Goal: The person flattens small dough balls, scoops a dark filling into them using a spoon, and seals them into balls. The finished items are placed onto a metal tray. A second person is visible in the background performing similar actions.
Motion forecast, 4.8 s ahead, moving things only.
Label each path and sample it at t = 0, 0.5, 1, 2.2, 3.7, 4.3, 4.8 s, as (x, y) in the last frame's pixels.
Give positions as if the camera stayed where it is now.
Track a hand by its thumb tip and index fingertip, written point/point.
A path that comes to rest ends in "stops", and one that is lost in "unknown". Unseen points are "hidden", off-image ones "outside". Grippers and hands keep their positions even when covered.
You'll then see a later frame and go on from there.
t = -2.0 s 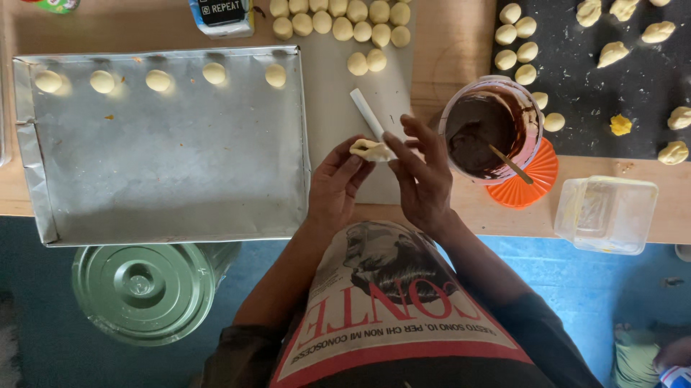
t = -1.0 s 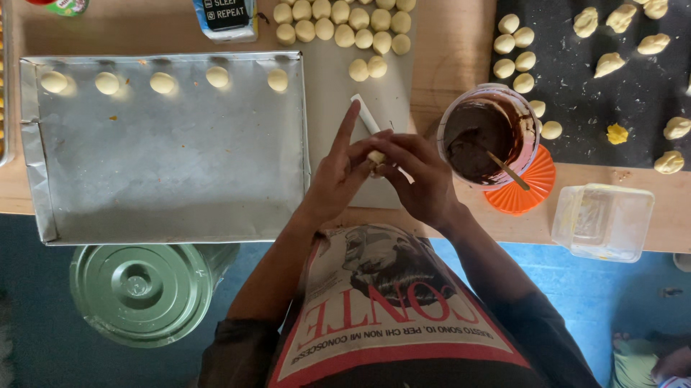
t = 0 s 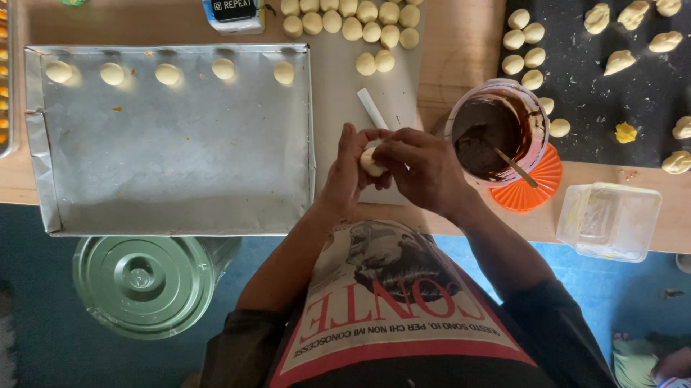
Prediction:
pale dough ball: (371, 162) (363, 151) (370, 161) (357, 150) (278, 113) (281, 115) (283, 116)
left hand: (344, 127)/(391, 137) (332, 122)/(381, 125) (336, 123)/(390, 127) (329, 131)/(371, 127) (289, 125)/(260, 105) (297, 127)/(277, 96) (364, 68)/(358, 47)
right hand: (379, 153)/(374, 156) (372, 170)/(365, 149) (383, 158)/(372, 159) (362, 163)/(357, 147) (343, 159)/(334, 143) (346, 171)/(341, 161) (376, 153)/(372, 144)

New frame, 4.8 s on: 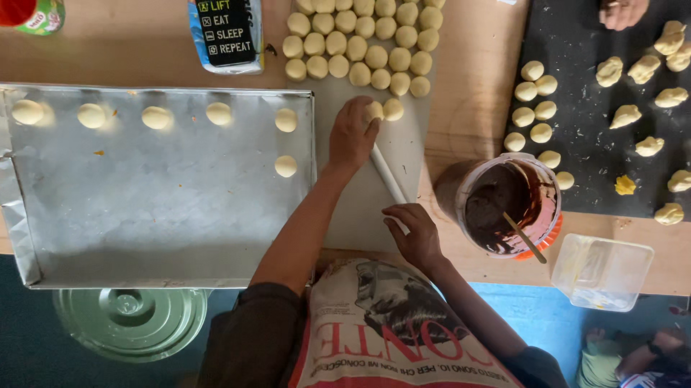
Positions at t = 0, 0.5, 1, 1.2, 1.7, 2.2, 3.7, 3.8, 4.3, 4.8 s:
pale dough ball: (374, 111) (366, 212) (367, 217) (367, 217) (367, 217) (369, 218) (398, 232) (396, 235) (402, 234) (427, 235)
white rolling pin: (390, 184) (388, 183) (376, 212) (374, 188) (373, 229) (397, 188) (417, 178) stops
metal spoon: (518, 231) (518, 231) (518, 231) (518, 231) (518, 231) (518, 231) (526, 207) (541, 211) (530, 255) (524, 249)
left hand: (376, 121)/(371, 100) (369, 214)/(365, 198) (377, 219)/(358, 188) (370, 167)/(353, 137) (367, 250)/(365, 223) (367, 201)/(366, 185) (377, 210)/(380, 207) (377, 218)/(378, 211) (385, 219)/(389, 219) (416, 233)/(413, 216)
right hand: (387, 218)/(384, 210) (406, 214)/(404, 194) (385, 218)/(389, 190) (378, 175)/(395, 145) (387, 242)/(387, 225) (397, 221)/(414, 202) (549, 219)/(543, 224) (583, 232)/(573, 232) (556, 272)/(560, 283) (558, 268)/(552, 277)

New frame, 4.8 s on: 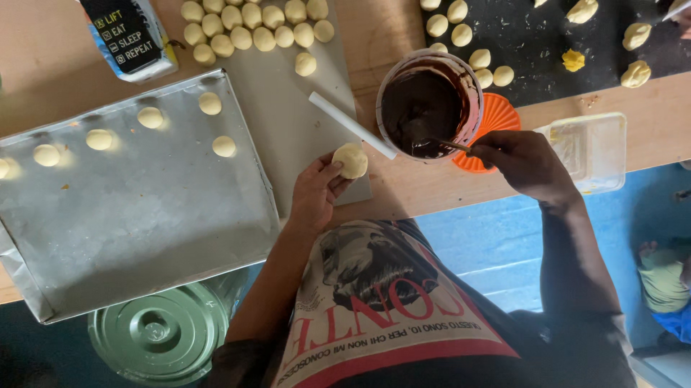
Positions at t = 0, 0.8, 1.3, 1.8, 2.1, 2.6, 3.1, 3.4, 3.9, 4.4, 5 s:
pale dough ball: (350, 162) (366, 144) (362, 135) (348, 139) (342, 159) (314, 175) (292, 158) (293, 162) (287, 145) (291, 152) (295, 158)
metal spoon: (449, 144) (410, 141) (414, 142) (460, 129) stops
left hand: (339, 163)/(340, 152) (343, 140)/(355, 128) (335, 133)/(352, 121) (333, 146)/(340, 127) (329, 164)/(333, 144) (304, 181)/(306, 163) (265, 167)/(279, 151) (285, 171)/(286, 154) (277, 155)/(274, 134) (259, 162)/(257, 153) (297, 163)/(295, 135)
right hand: (475, 145)/(475, 158) (442, 147)/(431, 146) (439, 152)/(433, 154) (464, 133)/(465, 122) (368, 141)/(358, 134) (326, 160)/(322, 157) (291, 170)/(293, 149) (300, 152)/(299, 154) (321, 144)/(311, 130) (330, 143)/(336, 132) (305, 157)/(303, 149)

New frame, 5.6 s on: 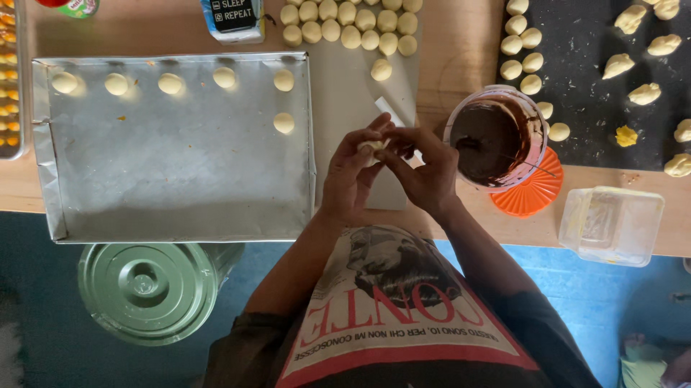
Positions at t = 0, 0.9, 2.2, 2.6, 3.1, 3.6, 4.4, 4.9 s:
pale dough ball: (375, 149) (362, 158) (369, 162) (370, 154) (355, 154) (345, 159) (213, 123) (224, 127)
left hand: (369, 145)/(376, 136) (345, 129)/(383, 123) (366, 135)/(387, 131) (361, 130)/(388, 129) (338, 128)/(377, 127) (344, 132)/(364, 141) (224, 120)/(198, 111) (237, 131)/(206, 114)
right hand: (378, 148)/(386, 133) (369, 168)/(368, 153) (374, 162)/(376, 156) (365, 167)/(369, 150) (366, 153)/(358, 161) (355, 154)/(343, 153) (318, 154)/(304, 134) (327, 160)/(320, 147)

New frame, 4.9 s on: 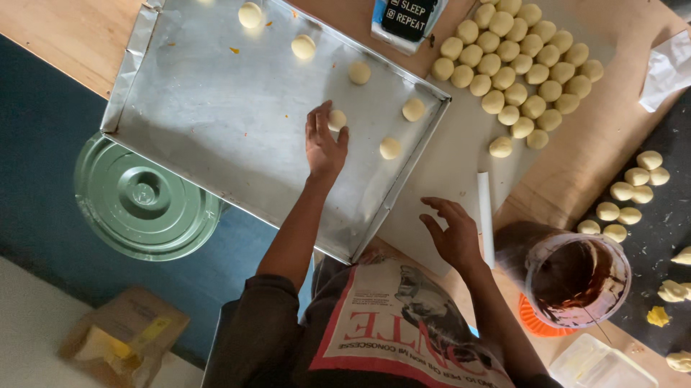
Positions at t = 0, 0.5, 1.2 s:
left hand: (344, 129)/(330, 102) (352, 134)/(334, 100) (434, 138)/(439, 114)
right hand: (424, 215)/(424, 200) (430, 219)/(432, 205) (467, 218)/(473, 207)

